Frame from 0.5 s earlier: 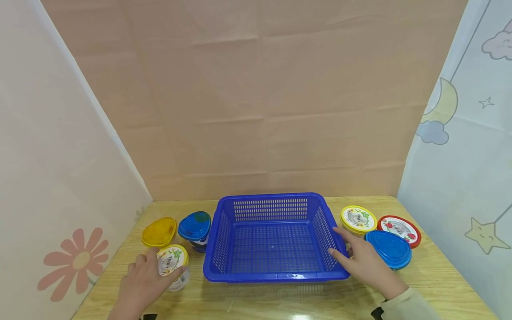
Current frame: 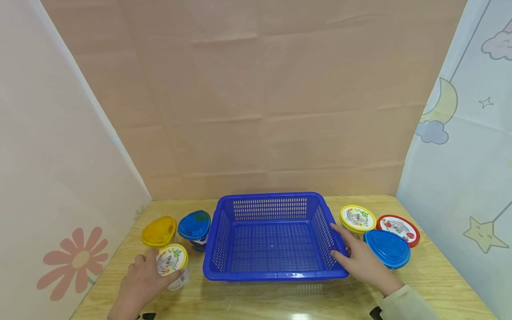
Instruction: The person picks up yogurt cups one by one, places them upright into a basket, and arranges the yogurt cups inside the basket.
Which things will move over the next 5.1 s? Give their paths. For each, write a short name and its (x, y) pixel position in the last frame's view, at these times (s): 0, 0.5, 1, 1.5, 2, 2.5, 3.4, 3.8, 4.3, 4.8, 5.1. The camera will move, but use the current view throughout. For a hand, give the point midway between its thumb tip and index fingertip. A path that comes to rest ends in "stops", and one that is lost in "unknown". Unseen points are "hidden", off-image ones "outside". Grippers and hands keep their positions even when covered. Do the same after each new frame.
yogurt cup with round yellow-rimmed printed lid: (174, 266) (173, 266) (172, 266) (173, 269) (170, 258) (180, 236) (198, 221) (206, 215) (212, 209) (220, 207) (226, 208)
left hand: (169, 267) (168, 267) (168, 267) (169, 269) (166, 260) (178, 234) (196, 216) (205, 212) (213, 206) (221, 205) (228, 205)

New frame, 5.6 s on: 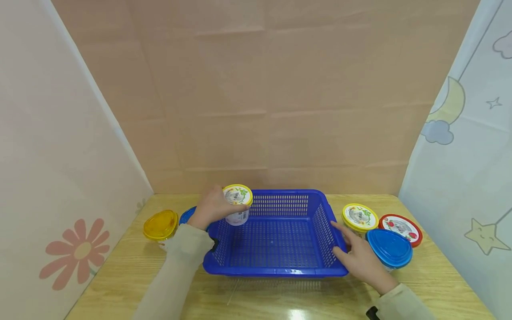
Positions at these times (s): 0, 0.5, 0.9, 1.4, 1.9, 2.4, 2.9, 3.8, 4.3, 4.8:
yogurt cup with round yellow-rimmed printed lid: (237, 204) (243, 207) (244, 211) (244, 213) stops
left hand: (239, 201) (246, 203) (246, 205) (244, 206) (246, 207) (247, 212) stops

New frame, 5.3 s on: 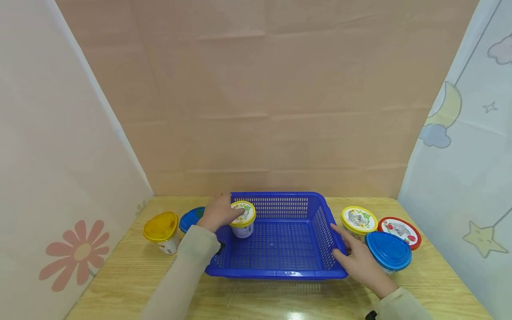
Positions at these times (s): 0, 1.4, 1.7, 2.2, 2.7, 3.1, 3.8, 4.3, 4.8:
yogurt cup with triangular yellow lid: (163, 232) (164, 231) (164, 232) (164, 231) (163, 231) (164, 231) (159, 229) (160, 223) (167, 220)
left hand: (239, 203) (161, 227) (160, 227) (160, 227) (159, 226) (160, 226) (155, 223) (156, 218) (163, 214)

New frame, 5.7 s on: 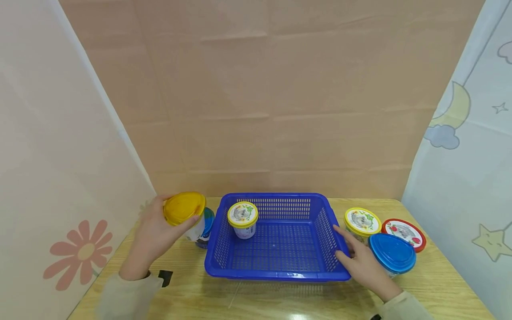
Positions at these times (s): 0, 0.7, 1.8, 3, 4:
yogurt cup with triangular yellow lid: (186, 214) (207, 214) (226, 225) (233, 238) (238, 242)
left hand: (186, 208) (207, 207) (227, 219) (233, 233) (239, 239)

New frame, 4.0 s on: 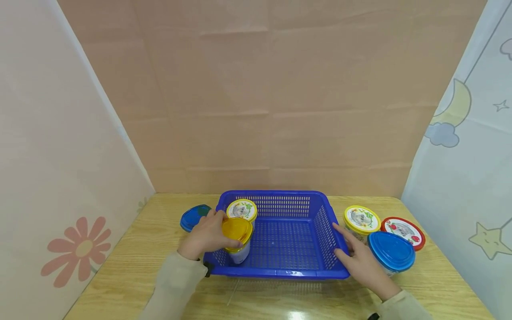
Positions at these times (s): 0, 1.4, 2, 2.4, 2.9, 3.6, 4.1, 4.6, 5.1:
left hand: (237, 237) (238, 233) (237, 236) (236, 237) (230, 226) (196, 220) stops

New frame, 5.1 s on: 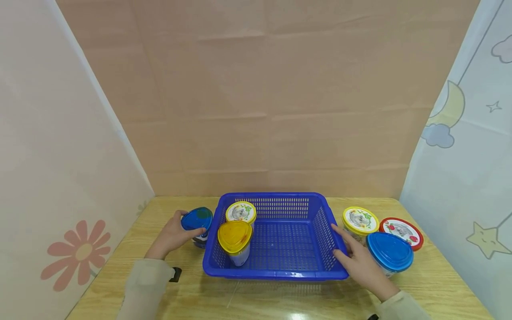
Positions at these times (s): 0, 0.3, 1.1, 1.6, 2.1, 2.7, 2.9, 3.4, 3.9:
yogurt cup with triangular blue lid with green patch: (198, 226) (198, 226) (198, 225) (198, 225) (196, 222) (191, 214) (192, 210) (196, 201) (204, 194)
left hand: (196, 224) (196, 225) (198, 223) (198, 223) (193, 219) (189, 211) (189, 207) (194, 198) (201, 191)

